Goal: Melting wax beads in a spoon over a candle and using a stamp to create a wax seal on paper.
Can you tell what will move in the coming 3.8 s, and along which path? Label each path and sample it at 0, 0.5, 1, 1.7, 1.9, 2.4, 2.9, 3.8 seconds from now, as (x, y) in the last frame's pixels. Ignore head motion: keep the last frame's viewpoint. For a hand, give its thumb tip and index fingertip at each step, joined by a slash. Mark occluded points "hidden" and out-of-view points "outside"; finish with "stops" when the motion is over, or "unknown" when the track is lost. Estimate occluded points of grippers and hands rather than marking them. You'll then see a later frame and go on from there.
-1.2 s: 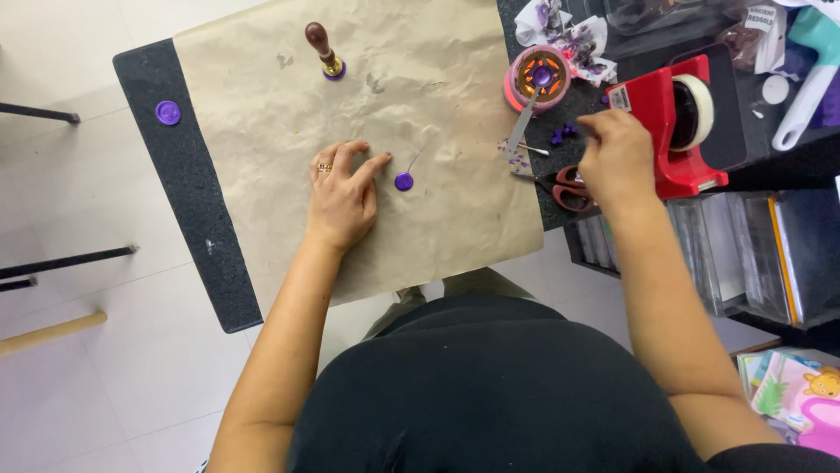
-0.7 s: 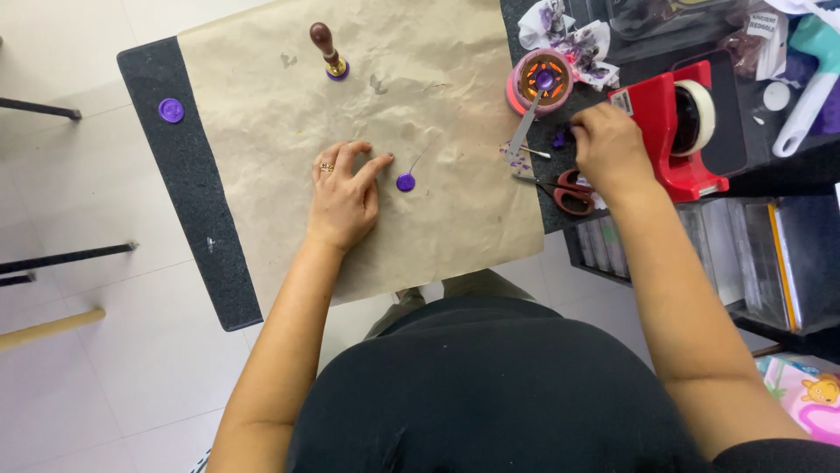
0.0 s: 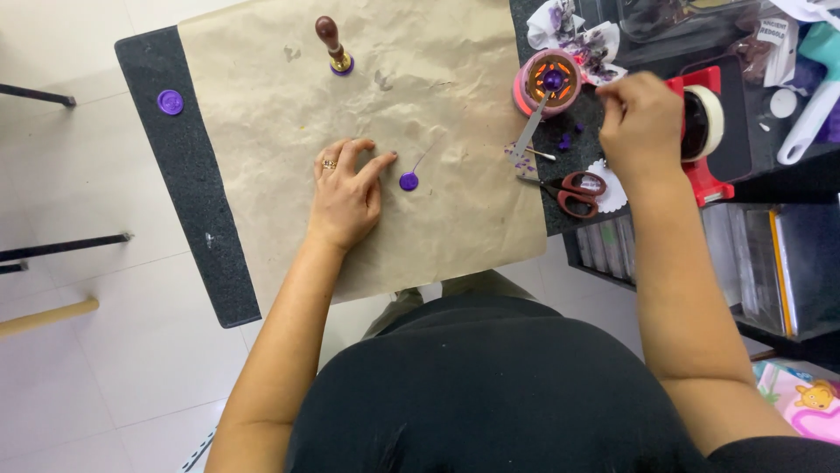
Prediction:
small purple wax bead: (577, 129) (579, 110) (580, 88) hidden hidden hidden hidden hidden
left hand: (370, 180)/(392, 159) (371, 179)/(392, 160) (369, 184)/(388, 158) (360, 168)/(368, 147) (332, 126)/(335, 100) (331, 115)/(334, 86) (335, 116)/(352, 76) (337, 113)/(353, 80)
right hand: (613, 96)/(599, 92) (583, 122)/(583, 115) (588, 94)/(585, 90) (444, 55)/(424, 50) (374, 53)/(357, 36) (337, 57)/(331, 49) (340, 51)/(329, 44) (343, 49)/(331, 43)

